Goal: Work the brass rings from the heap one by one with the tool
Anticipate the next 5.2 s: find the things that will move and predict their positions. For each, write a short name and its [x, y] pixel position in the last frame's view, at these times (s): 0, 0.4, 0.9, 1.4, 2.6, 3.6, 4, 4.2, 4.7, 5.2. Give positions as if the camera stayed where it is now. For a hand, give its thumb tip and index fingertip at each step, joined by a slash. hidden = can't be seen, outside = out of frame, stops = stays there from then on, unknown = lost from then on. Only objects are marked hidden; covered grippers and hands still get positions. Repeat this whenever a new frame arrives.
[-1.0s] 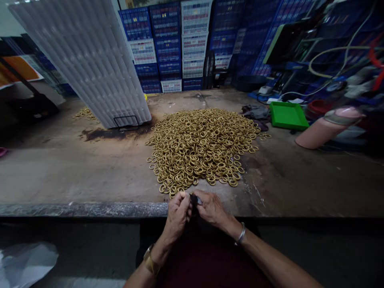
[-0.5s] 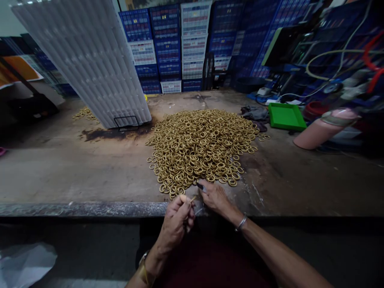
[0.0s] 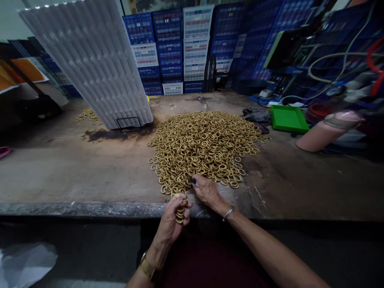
small dark-bladed hand tool: [195, 182] [202, 187] [203, 190] [201, 189] [197, 198] [194, 183] [208, 183] [207, 186] [208, 182] [206, 187]
bunch of brass rings: [180, 213] [180, 208] [186, 204] [189, 203] [190, 204] [179, 211] [184, 204] [182, 203] [185, 200] [183, 197]
brass ring: hidden [193, 185] [192, 193] [191, 194] [193, 196] hidden hidden hidden hidden hidden
left hand: [182, 198]/[186, 199] [183, 193]/[183, 198] [189, 191]/[189, 191] [193, 194]/[192, 200] [191, 193]/[190, 201] [182, 197]/[183, 196] [186, 194]/[186, 195] [190, 197]/[192, 192] [194, 197]/[195, 189] [192, 194]/[194, 191]
right hand: [194, 184]/[192, 181] [196, 186]/[194, 188] [193, 194]/[195, 198] [192, 190]/[195, 196] [199, 202]/[194, 202] [192, 184]/[192, 185] [198, 186]/[201, 190] [197, 189]/[201, 192] [196, 188]/[199, 191] [195, 188]/[196, 187]

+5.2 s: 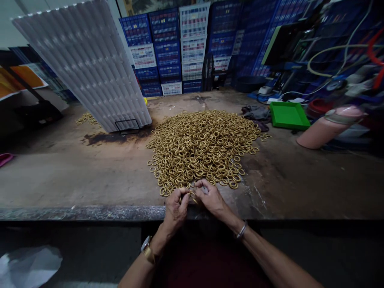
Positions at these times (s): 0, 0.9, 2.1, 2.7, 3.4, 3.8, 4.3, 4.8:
bunch of brass rings: [181, 199] [186, 200] [190, 205] [187, 204] [181, 211] [180, 210] [182, 207] [182, 206]
brass ring: hidden [198, 181] [194, 196] [191, 195] stops
left hand: [189, 196]/[192, 193] [189, 193]/[189, 195] [192, 196]/[192, 203] [188, 194]/[187, 201] [185, 195]/[185, 200] stops
right hand: [193, 190]/[194, 188] [199, 186]/[196, 181] [194, 189]/[197, 197] [198, 192]/[194, 192] [192, 191]/[191, 194] [189, 193]/[190, 195] [188, 195]/[188, 196] [194, 186]/[194, 191]

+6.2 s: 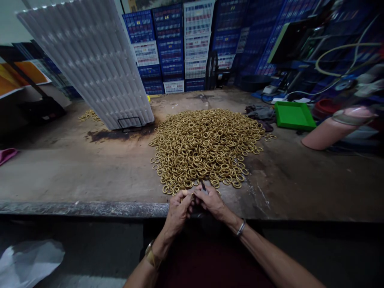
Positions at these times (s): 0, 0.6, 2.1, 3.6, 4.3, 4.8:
small dark-bladed hand tool: [204, 188] [198, 197] [218, 192] [206, 187] [204, 193] [207, 194]
bunch of brass rings: [189, 204] [188, 202] [181, 208] [186, 202] [191, 207] [191, 208]
brass ring: [217, 194] [217, 194] hidden [197, 197] stops
left hand: [193, 194]/[194, 200] [189, 193]/[190, 198] [183, 192]/[184, 198] [195, 196]/[195, 203] [194, 199]/[194, 206] [193, 197]/[193, 204]
right hand: [194, 190]/[195, 197] [194, 197]/[193, 201] [217, 194]/[216, 192] [196, 189]/[196, 195] [195, 193]/[198, 198] [198, 193]/[197, 197]

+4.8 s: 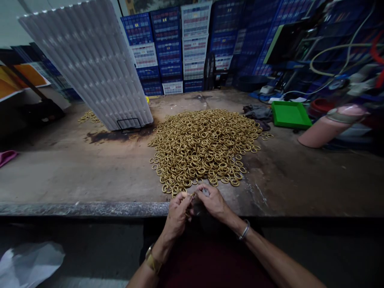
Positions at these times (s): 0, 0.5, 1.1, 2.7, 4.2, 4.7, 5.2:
small dark-bladed hand tool: [205, 192] [197, 201] [202, 192] [200, 188] [215, 197] [212, 191] [205, 205]
brass ring: [193, 196] [192, 198] [197, 207] hidden hidden hidden hidden
left hand: [192, 196]/[192, 202] [191, 195]/[191, 203] [196, 209]/[195, 218] unknown
right hand: [197, 192]/[195, 195] [201, 205]/[195, 205] [203, 195]/[199, 195] [203, 193]/[200, 186] [205, 197]/[208, 202] [204, 195]/[205, 201] [207, 207]/[203, 210]

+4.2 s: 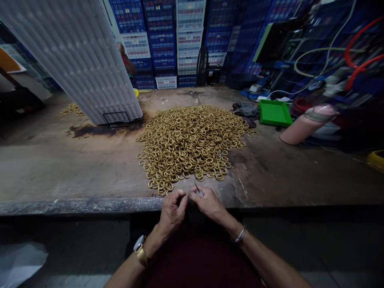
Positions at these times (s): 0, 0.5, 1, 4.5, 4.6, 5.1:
small dark-bladed hand tool: [199, 191] [197, 186] [190, 198] [212, 158] [215, 157] [216, 170]
brass ring: [188, 195] [186, 194] [184, 193] hidden [165, 226] [183, 201]
right hand: [189, 191]/[192, 196] [188, 190]/[190, 195] [191, 201]/[188, 203] [209, 159]/[209, 157] [211, 158]/[210, 158] [208, 169]/[206, 168]

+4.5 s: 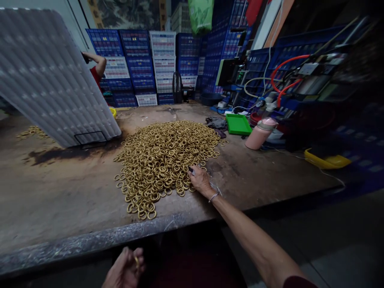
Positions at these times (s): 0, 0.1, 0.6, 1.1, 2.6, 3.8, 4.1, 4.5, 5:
small dark-bladed hand tool: [191, 170] [194, 169] [195, 183] [182, 194] [176, 201] [183, 188] [181, 189] [179, 187] [179, 192]
brass ring: hidden [146, 257] [164, 222] hidden hidden hidden hidden hidden hidden
brass ring: hidden hidden [186, 184] [171, 200] [171, 203] hidden hidden hidden hidden
right hand: [189, 172]/[189, 170] [191, 171]/[190, 170] [188, 182]/[186, 182] [173, 195]/[173, 196] [180, 204]/[176, 203] [174, 190]/[176, 194] [171, 192]/[174, 196] stops

